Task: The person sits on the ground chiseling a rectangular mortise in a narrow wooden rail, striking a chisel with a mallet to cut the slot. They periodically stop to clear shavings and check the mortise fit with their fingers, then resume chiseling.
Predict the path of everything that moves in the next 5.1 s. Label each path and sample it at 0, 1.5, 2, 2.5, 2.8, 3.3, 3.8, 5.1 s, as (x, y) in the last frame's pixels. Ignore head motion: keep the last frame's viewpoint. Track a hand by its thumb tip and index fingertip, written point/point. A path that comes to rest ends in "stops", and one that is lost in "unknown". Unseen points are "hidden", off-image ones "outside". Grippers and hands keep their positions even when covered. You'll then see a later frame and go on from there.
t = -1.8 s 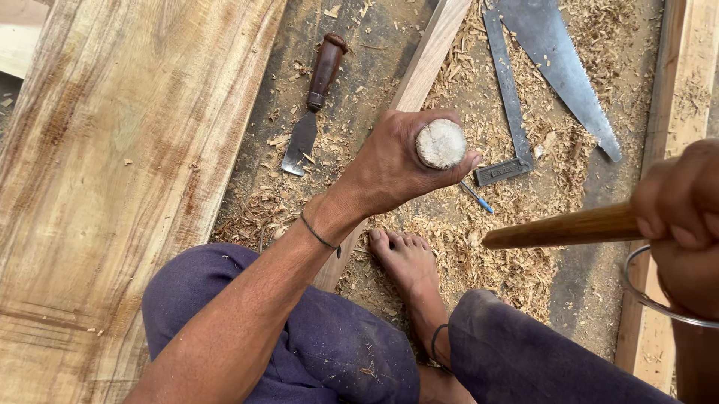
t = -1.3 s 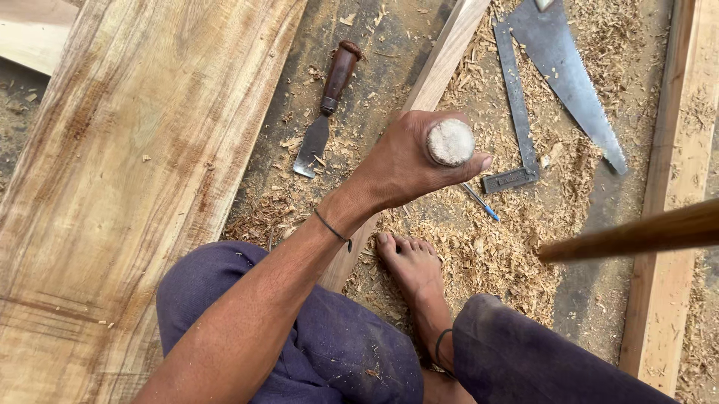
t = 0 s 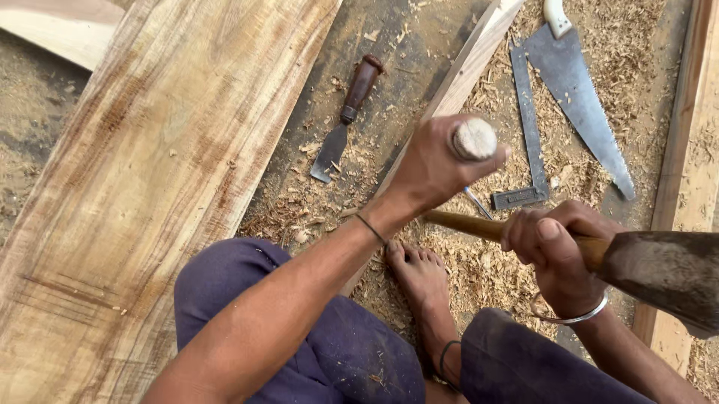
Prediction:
chisel with round pale-topped wooden handle: (473, 140) hidden hidden hidden hidden (462, 161) (462, 99) (456, 205)
iron-headed mallet with wooden handle: (607, 256) hidden hidden hidden (522, 172) (590, 244) (596, 257) (553, 213)

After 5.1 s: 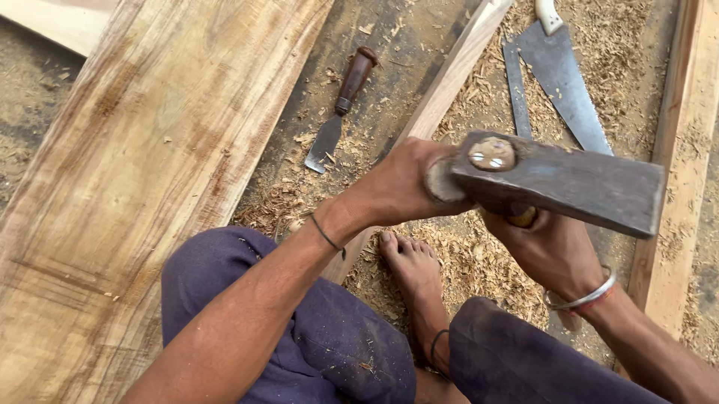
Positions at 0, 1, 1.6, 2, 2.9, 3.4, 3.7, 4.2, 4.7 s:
chisel with round pale-topped wooden handle: (443, 180) (459, 138) (449, 123) (450, 136) (445, 149) (435, 154) (451, 147) (434, 171) (440, 161)
iron-headed mallet with wooden handle: (537, 189) (586, 235) (590, 239) (586, 234) (557, 159) (522, 154) (595, 268) (545, 167) (590, 244)
left hand: (481, 207)/(478, 174) (487, 154)/(466, 150) (480, 167)/(453, 113) (479, 165)/(472, 125) (475, 174)/(472, 142) (471, 177)/(472, 140) (474, 170)/(472, 138) (479, 164)/(473, 149) (471, 193)/(454, 180)
right hand: (488, 224)/(499, 189) (526, 208)/(531, 229) (532, 208)/(536, 229) (527, 205)/(528, 228) (541, 205)/(541, 195) (488, 205)/(496, 209) (597, 179)/(592, 215) (497, 208)/(505, 223) (540, 228)/(529, 245)

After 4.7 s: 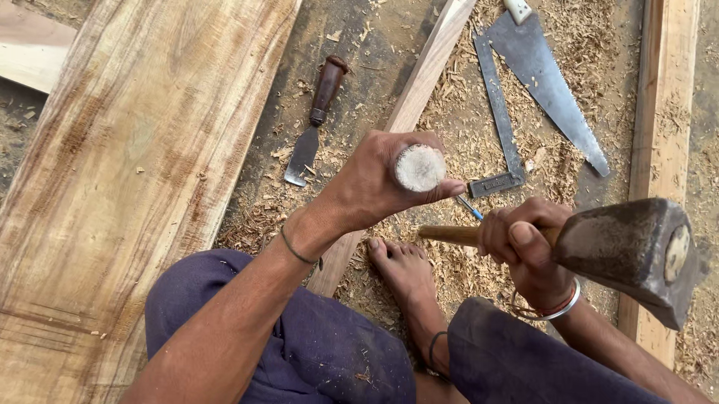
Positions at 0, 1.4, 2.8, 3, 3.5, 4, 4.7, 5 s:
chisel with round pale-topped wooden handle: (418, 168) (443, 169) (411, 188) (416, 196) (424, 191) (413, 219) (431, 183) (435, 210)
iron-headed mallet with wooden handle: (573, 242) (614, 227) (568, 254) (555, 263) (605, 293) (500, 206) (604, 253) (612, 256)
left hand: (451, 198)/(434, 185) (469, 198)/(453, 168) (442, 218)/(432, 183) (446, 226)/(438, 185) (448, 222)/(444, 187) (448, 233)/(453, 198) (463, 216)/(449, 194) (467, 237)/(447, 212)
right hand: (521, 231)/(514, 247) (406, 242)/(403, 224) (502, 230)/(510, 258) (594, 239)/(581, 283) (437, 251)/(428, 226) (468, 250)/(473, 243) (539, 235)/(538, 256) (549, 237)/(555, 267)

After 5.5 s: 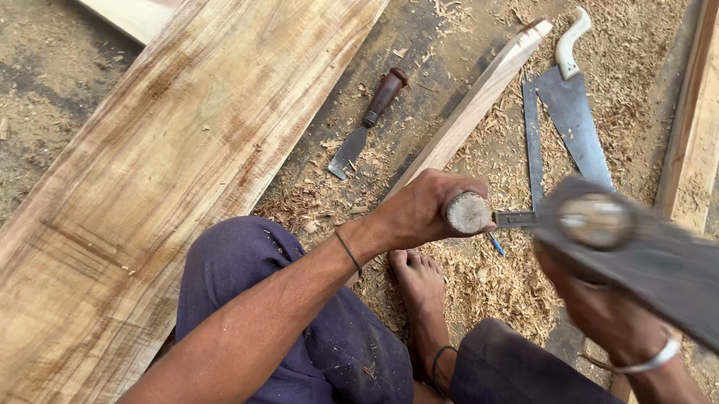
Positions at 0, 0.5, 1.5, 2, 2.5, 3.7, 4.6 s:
chisel with round pale-topped wooden handle: (467, 212) (447, 205) (465, 160) (456, 186) (468, 142) (459, 165) (481, 174)
iron-headed mallet with wooden handle: (618, 252) (522, 236) (613, 271) (650, 265) (611, 257) (575, 248) (665, 270)
left hand: (490, 233)/(486, 208) (486, 234)/(493, 201) (499, 180)/(475, 173) (484, 207)/(474, 191) (508, 161)/(483, 160) (505, 181)/(484, 175) (508, 198)/(497, 180)
right hand: (566, 250)/(566, 242) (493, 258)/(500, 233) (545, 236)/(549, 263) (564, 237)/(567, 238) (536, 233)/(542, 256) (508, 245)/(516, 239) (612, 241)/(621, 276)

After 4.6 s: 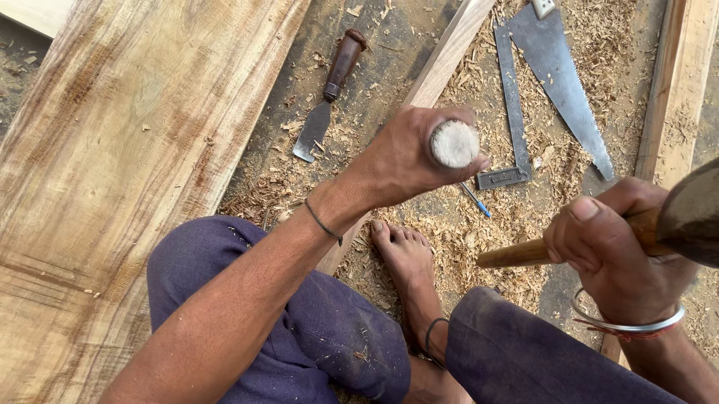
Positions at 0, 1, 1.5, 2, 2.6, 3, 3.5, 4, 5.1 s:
chisel with round pale-topped wooden handle: (453, 145) (429, 178) (447, 135) (435, 137) (444, 138) (443, 134) (432, 151) (424, 142) (453, 136)
iron-headed mallet with wooden handle: (652, 232) (545, 204) (604, 229) (600, 224) (603, 220) (586, 245) (648, 244) (568, 193) (574, 236)
left hand: (483, 168)/(471, 149) (458, 210)/(453, 187) (482, 166)/(472, 130) (472, 167)/(458, 124) (475, 167)/(465, 127) (473, 163)/(465, 121) (459, 169)/(447, 149) (469, 158)/(449, 145) (479, 163)/(472, 134)
right hand: (595, 206)/(606, 243) (486, 215)/(489, 196) (533, 197)/(540, 224) (536, 190)/(542, 222) (531, 198)/(535, 223) (660, 189)/(630, 237) (388, 232)/(396, 222) (483, 224)/(487, 225) (655, 193)/(634, 232)

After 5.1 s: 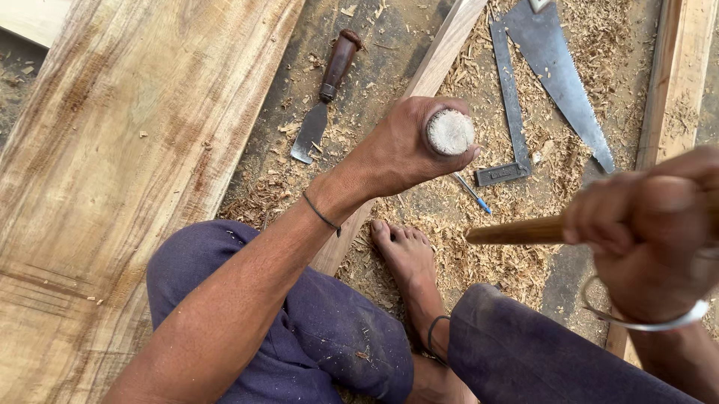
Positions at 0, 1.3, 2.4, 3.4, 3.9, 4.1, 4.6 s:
chisel with round pale-topped wooden handle: (449, 132) (436, 131) (438, 142) (410, 173) (435, 122) (435, 132) (443, 151)
iron-headed mallet with wooden handle: (573, 229) (585, 217) (598, 203) (501, 173) (591, 222) (589, 219) (586, 227)
left hand: (477, 159)/(469, 130) (468, 155)/(455, 134) (469, 166)/(457, 140) (453, 187)/(450, 158) (473, 141)/(454, 136) (474, 150)/(455, 142) (475, 169)/(466, 150)
right hand: (652, 184)/(633, 223) (531, 190)/(532, 214) (555, 172)/(560, 218) (472, 210)/(477, 192) (533, 193)/(534, 218) (538, 192)/(538, 218) (529, 203)/(527, 225)

